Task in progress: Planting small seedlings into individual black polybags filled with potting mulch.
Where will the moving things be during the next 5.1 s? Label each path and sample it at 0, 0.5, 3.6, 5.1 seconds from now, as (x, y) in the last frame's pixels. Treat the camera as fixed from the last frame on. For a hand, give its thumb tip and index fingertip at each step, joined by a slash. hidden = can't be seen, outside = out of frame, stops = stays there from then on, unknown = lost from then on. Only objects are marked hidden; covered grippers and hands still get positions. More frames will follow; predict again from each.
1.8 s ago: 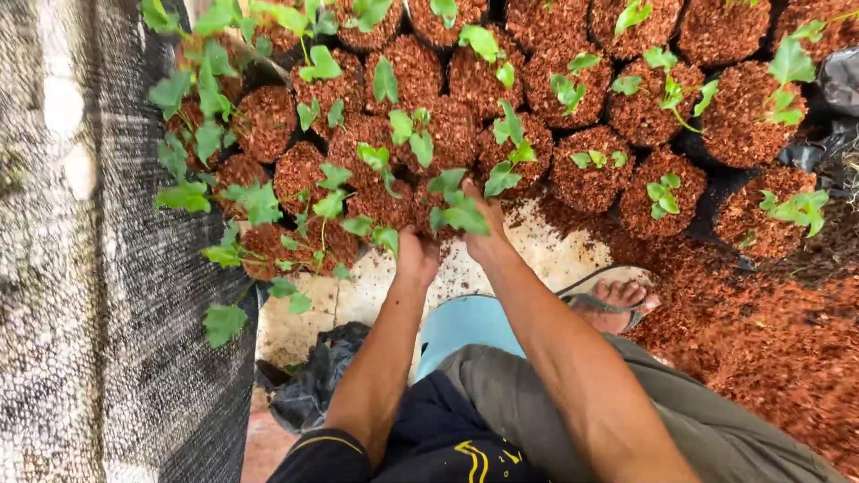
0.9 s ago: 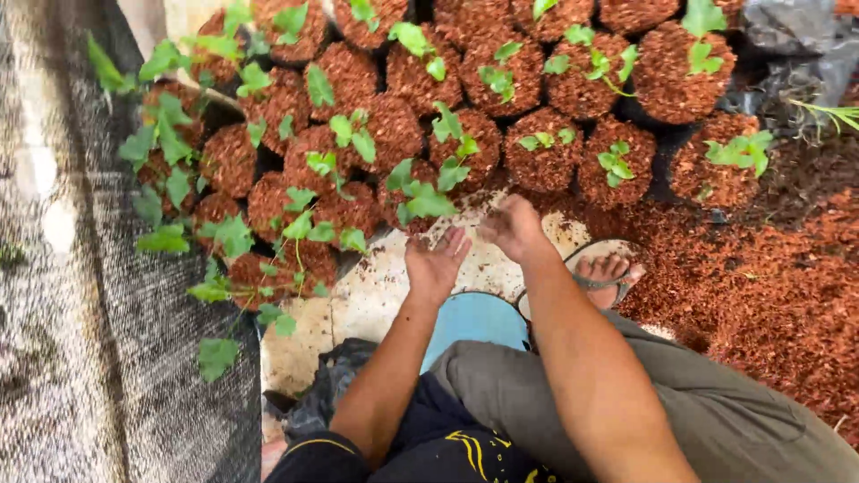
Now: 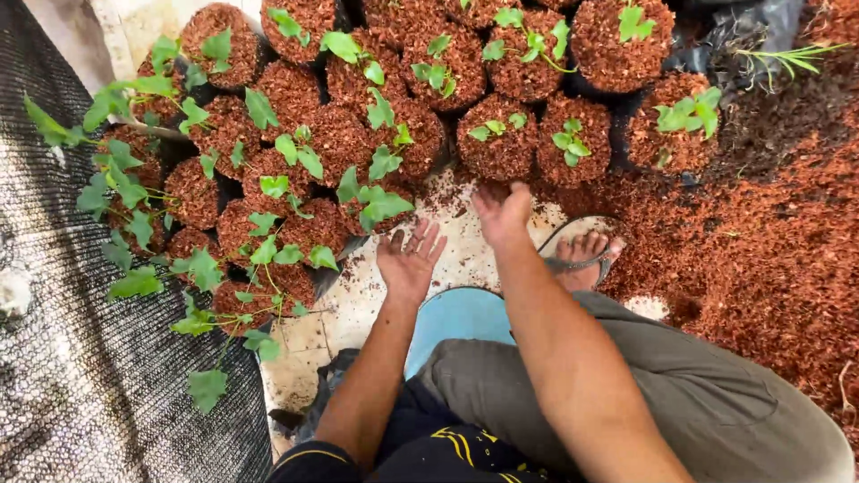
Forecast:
left hand: (382, 238)/(402, 231) (341, 306)/(348, 304) outside (738, 341)/(719, 320)
right hand: (514, 179)/(503, 178) (508, 159)/(500, 150) (822, 382)/outside (801, 376)/(796, 372)

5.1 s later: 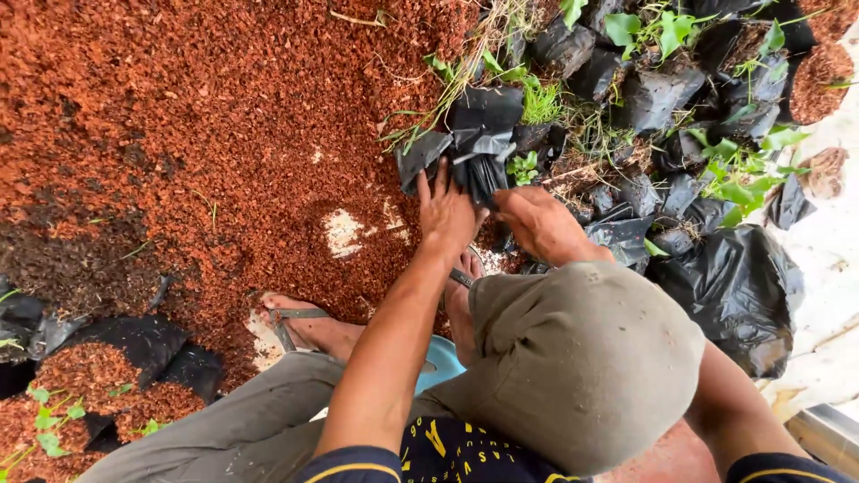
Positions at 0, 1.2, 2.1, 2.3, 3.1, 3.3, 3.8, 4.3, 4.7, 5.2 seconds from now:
black plastic polybag: (481, 158) (515, 140) (351, 122) (385, 93) (466, 139) (464, 162) (278, 198) (322, 226) (373, 193) (373, 195)
handful of red potting mulch: hidden hidden hidden hidden hidden hidden hidden hidden (261, 9) (373, 157)
left hand: (486, 202)/(466, 202) (482, 162)/(467, 122) (343, 151)/(327, 162) (371, 164)/(357, 157) (452, 219)/(444, 225) (454, 237)/(448, 245) (273, 214)/(291, 232) (295, 258)/(299, 271) (354, 228)/(293, 211) (355, 187)/(350, 199)
right hand: (501, 209)/(498, 209) (567, 143)/(566, 131) (382, 164)/(375, 162) (390, 142)/(414, 127) (472, 96)/(472, 114) (406, 153)/(405, 156) (469, 269)/(459, 270) (337, 122)/(309, 107) (278, 63)/outside (366, 152)/(355, 127)

